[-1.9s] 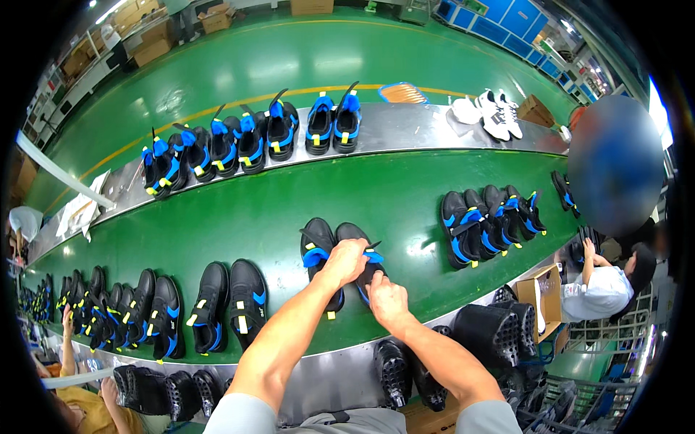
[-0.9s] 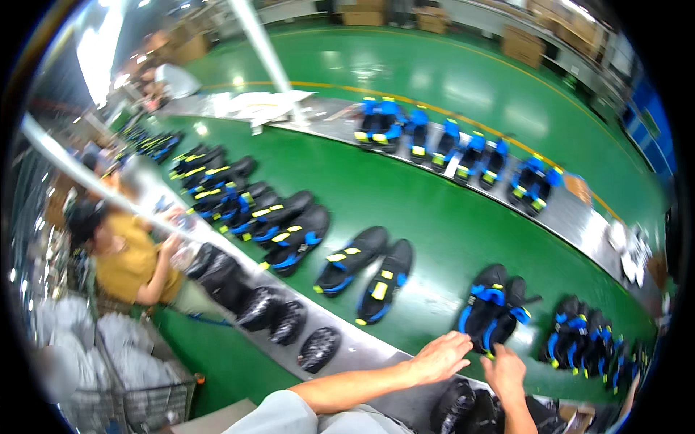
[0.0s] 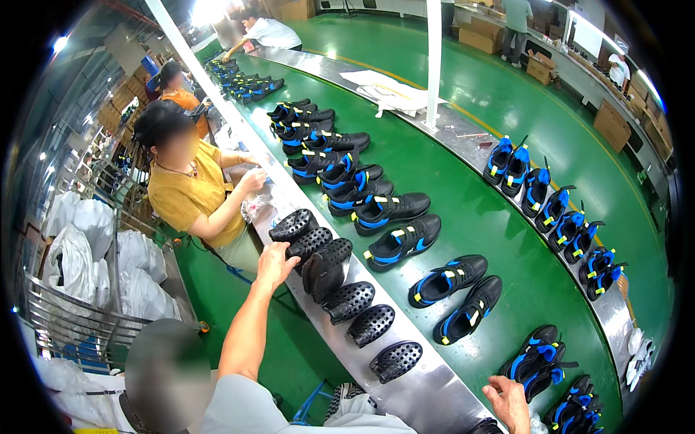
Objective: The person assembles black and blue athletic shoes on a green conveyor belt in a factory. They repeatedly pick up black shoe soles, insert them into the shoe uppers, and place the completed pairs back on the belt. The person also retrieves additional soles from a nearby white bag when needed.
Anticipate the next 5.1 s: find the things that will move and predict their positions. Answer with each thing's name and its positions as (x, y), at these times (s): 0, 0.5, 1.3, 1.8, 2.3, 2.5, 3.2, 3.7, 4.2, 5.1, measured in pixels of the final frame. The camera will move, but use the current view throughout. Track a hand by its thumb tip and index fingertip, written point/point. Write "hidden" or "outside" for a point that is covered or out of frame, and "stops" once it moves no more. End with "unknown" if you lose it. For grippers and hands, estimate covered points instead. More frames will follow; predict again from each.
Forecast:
black and blue athletic shoe: (532, 356) (532, 356) (529, 343) (521, 335) (505, 334) (503, 335) (476, 294) stops
black and blue athletic shoe: (545, 371) (545, 371) (545, 371) (545, 371) (535, 357) (527, 356) (487, 320) stops
black and blue athletic shoe: (569, 404) (569, 404) (569, 404) (569, 404) (569, 404) (569, 404) (557, 392) (530, 350) (522, 341) (522, 341)
black and blue athletic shoe: (582, 418) (582, 418) (582, 418) (582, 418) (582, 418) (582, 418) (576, 399) (551, 374) (551, 374) (543, 368)
black perforated shoe insert: (308, 243) (451, 314) (518, 377) hidden hidden hidden hidden hidden hidden hidden
black perforated shoe insert: hidden hidden hidden hidden hidden hidden outside outside outside (530, 387)
left hand: (297, 260)/(287, 244) (425, 350)/(424, 329) (533, 345)/(535, 327) (525, 346)/(523, 342) (505, 343)/(508, 321) (500, 351)/(508, 324) (475, 356)/(479, 356) (528, 370)/(539, 338) (521, 387)/(530, 383) (548, 367)/(550, 363)
right hand: (488, 389)/(491, 379) (461, 349)/(454, 337) (512, 390)/(510, 405) (503, 361)/(511, 363) (525, 369)/(537, 369) (524, 371)/(534, 366) (557, 406)/(566, 409) (542, 412)/(541, 416) outside (539, 385)/(536, 399)

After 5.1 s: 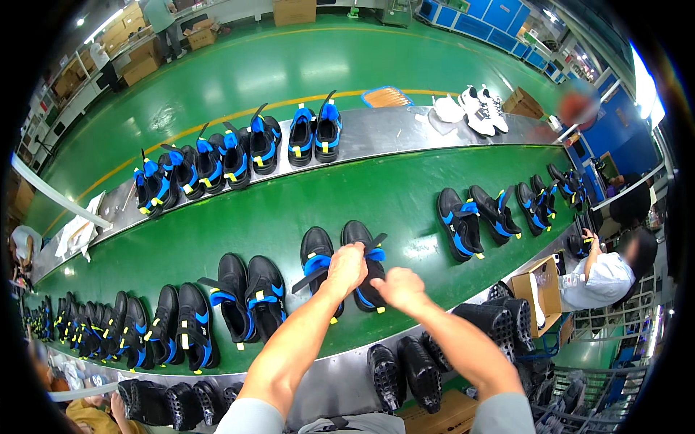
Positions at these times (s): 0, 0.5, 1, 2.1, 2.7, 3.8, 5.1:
black and blue athletic shoe: (318, 266) (318, 266) (338, 269) (321, 288) (321, 288) (314, 270) (302, 288)
black and blue athletic shoe: (363, 260) (359, 255) (368, 261) (333, 280) stops
black perforated shoe insert: hidden hidden (122, 402) (121, 407) (281, 397) hidden hidden
left hand: (361, 258)/(360, 252) (360, 260)/(356, 249) (355, 315)/(347, 308) (129, 424)/(122, 423) (254, 381)/(256, 352) (313, 275)/(306, 278) (287, 307)/(285, 295)
right hand: (373, 281)/(393, 287) (362, 269)/(366, 264) (373, 315)/(379, 298) (295, 372)/(299, 353) (283, 401)/(285, 402) (324, 304)/(329, 298) (312, 301)/(302, 299)

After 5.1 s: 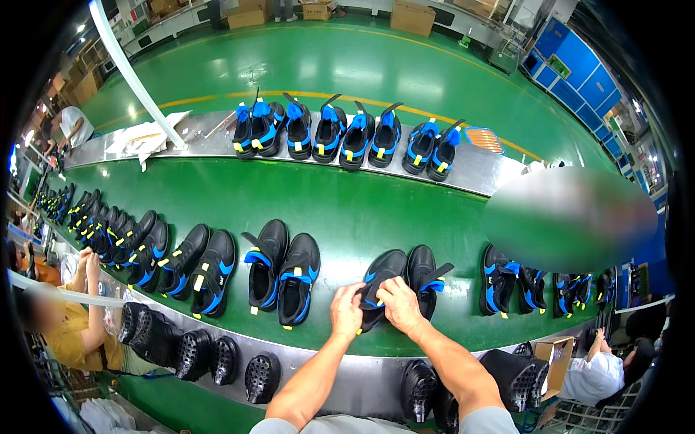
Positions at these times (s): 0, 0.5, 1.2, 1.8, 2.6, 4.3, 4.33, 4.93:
black and blue athletic shoe: (381, 284) (370, 288) (360, 290) (353, 317) (344, 363) (321, 289) stops
black and blue athletic shoe: (422, 280) (422, 280) (422, 280) (422, 280) (422, 280) (393, 285) stops
left hand: (357, 297)/(361, 285) (357, 304)/(361, 296) (359, 331)/(357, 319) (334, 335)/(340, 313) (315, 341)/(342, 324) (377, 313)/(376, 304) (377, 315)/(377, 306) (386, 310)/(391, 301)
right hand: (387, 300)/(380, 295) (401, 287)/(394, 282) (383, 288)/(381, 293) (372, 310)/(373, 301) (345, 345)/(358, 349) (395, 307)/(389, 300) (395, 307)/(388, 300) (383, 313)/(384, 324)

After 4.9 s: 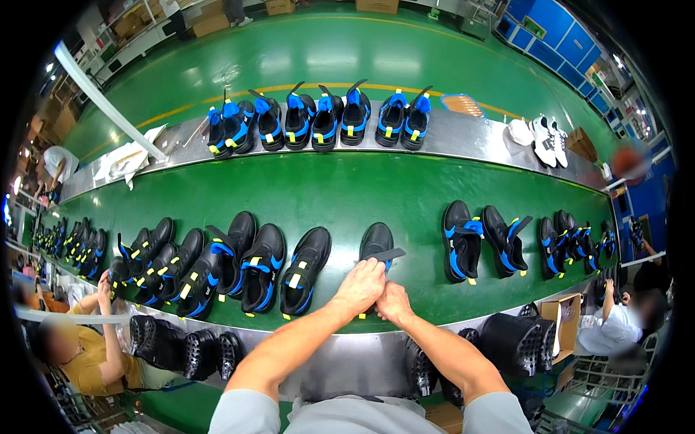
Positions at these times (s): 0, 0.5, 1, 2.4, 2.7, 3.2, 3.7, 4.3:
black and blue athletic shoe: (376, 258) (357, 268) (352, 278) (306, 273) stops
black and blue athletic shoe: (460, 241) (460, 241) (460, 241) (456, 241) (400, 255) (387, 253) stops
black and blue athletic shoe: (505, 240) (505, 240) (505, 240) (485, 243) (440, 257) (440, 257) (440, 257) (432, 250)
black perforated shoe insert: hidden hidden hidden (477, 347) (477, 347) (471, 351) (471, 298) (433, 283)
left hand: (376, 284)/(379, 276) (361, 317)/(363, 306) (348, 305)/(339, 310) (371, 318)/(367, 306) (398, 266)/(380, 248) (384, 294)/(385, 290) (478, 303)/(464, 269) (425, 251)/(425, 247)
right hand: (375, 288)/(378, 300) (380, 289)/(379, 296) (363, 281)/(369, 292) (469, 253)/(476, 254) (459, 285)/(462, 284) (467, 377)/(479, 378) (469, 332)/(477, 329) (431, 277)/(442, 280)

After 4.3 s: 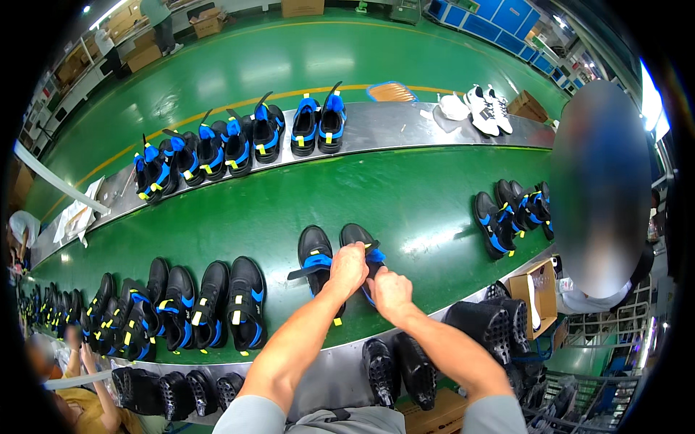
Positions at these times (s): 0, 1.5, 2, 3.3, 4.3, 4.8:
black and blue athletic shoe: (317, 264) (317, 264) (317, 264) (307, 273) (260, 304) (260, 304)
black and blue athletic shoe: (362, 256) (344, 268) (344, 268) (344, 268) (344, 268) hidden
black perforated shoe insert: hidden (132, 397) (244, 349) hidden hidden hidden
left hand: (357, 258)/(355, 254) (140, 411)/(130, 409) (256, 389)/(232, 367) (298, 286)/(299, 275) outside/(307, 429) outside
right hand: (369, 284)/(383, 284) (255, 372)/(257, 360) (249, 362)/(252, 360) (313, 290)/(317, 291) (283, 372)/(281, 352) outside

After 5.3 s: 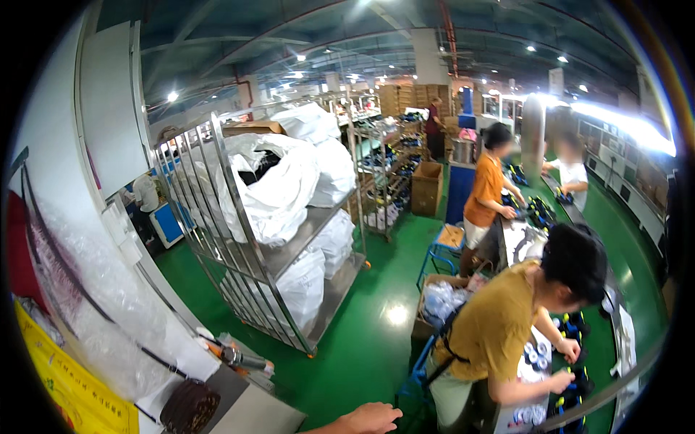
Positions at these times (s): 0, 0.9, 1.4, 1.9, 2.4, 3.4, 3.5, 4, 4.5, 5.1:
white woven sack: (306, 125) (306, 125) (297, 135) (307, 124) (306, 128) (322, 109) (324, 114) (320, 120) (309, 134) (313, 126)
black perforated shoe insert: hidden hidden hidden hidden hidden hidden (321, 113) (311, 130) (296, 94) hidden
left hand: (393, 428)/(399, 416) (326, 206)/(325, 203) (337, 162)/(334, 159) (299, 118)/(297, 114) (306, 109)/(303, 109) (311, 93)/(307, 96) (310, 106)/(305, 110) (315, 132)/(308, 128) (300, 94)/(295, 98) (298, 120)/(297, 115)
right hand: outside (333, 143)/(332, 139) (303, 109)/(305, 108) (324, 127)/(329, 126) (299, 109)/(298, 109) (332, 103)/(323, 100) (338, 117)/(333, 115) (317, 125)/(318, 119) (304, 119)/(302, 121) (319, 123)/(316, 121)

